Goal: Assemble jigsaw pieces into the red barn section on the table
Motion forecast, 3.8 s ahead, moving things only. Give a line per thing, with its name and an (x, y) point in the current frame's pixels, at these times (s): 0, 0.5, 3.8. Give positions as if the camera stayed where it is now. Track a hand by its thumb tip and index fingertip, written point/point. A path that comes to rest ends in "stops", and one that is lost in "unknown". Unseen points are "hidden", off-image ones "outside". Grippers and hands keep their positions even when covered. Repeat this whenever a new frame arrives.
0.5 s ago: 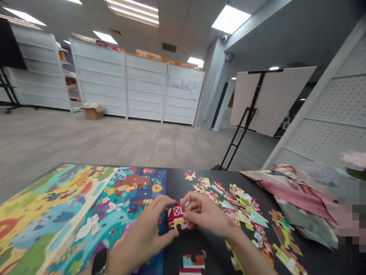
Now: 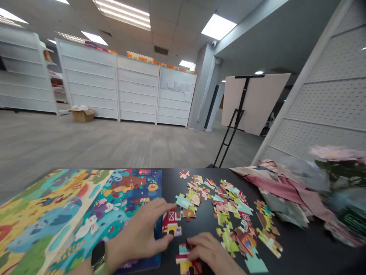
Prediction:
red barn jigsaw piece with white X: (172, 222) (175, 256) (178, 250)
red barn jigsaw piece with pale stripe: (186, 257) (189, 257) (192, 248)
left hand: (165, 236)/(175, 210) outside/(179, 254) (179, 257)/(187, 252)
right hand: (198, 273)/(189, 262) (205, 267)/(191, 262) (208, 246)/(200, 239)

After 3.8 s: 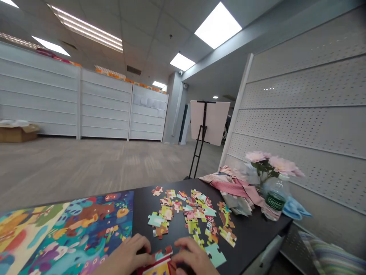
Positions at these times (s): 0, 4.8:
red barn jigsaw piece with pale stripe: (163, 260) (159, 234)
right hand: (178, 255)/(171, 250) (196, 223)/(188, 210)

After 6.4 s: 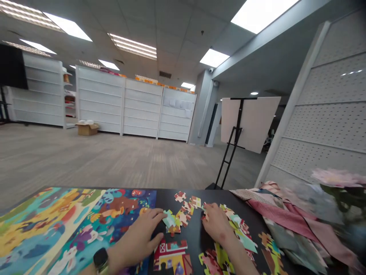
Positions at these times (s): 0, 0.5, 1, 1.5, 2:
light blue jigsaw piece: (169, 219) (168, 217) (168, 219) (165, 217) (163, 214)
brown and green jigsaw piece: (175, 228) (178, 224) (186, 213) (180, 219) outside
left hand: (159, 236)/(168, 217) (167, 225)/(173, 209) (166, 224)/(174, 219) (174, 217)/(175, 210) outside
right hand: (207, 218)/(202, 209) (181, 234)/(183, 224) (191, 216)/(191, 209) (179, 220)/(186, 218) (186, 208)/(183, 216)

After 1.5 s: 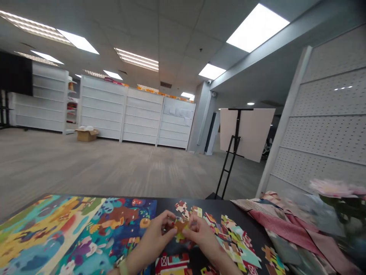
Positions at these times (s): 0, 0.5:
brown and green jigsaw piece: (181, 230) outside
left hand: (176, 227)/(177, 221) outside
right hand: (181, 230)/(188, 229) (189, 218)/(185, 227)

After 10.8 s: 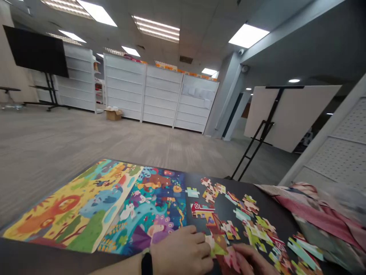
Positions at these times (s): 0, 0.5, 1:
pink and green jigsaw section: (224, 252) (218, 258) (218, 259)
left hand: (209, 267)/(203, 263) (210, 266)/(201, 265) outside

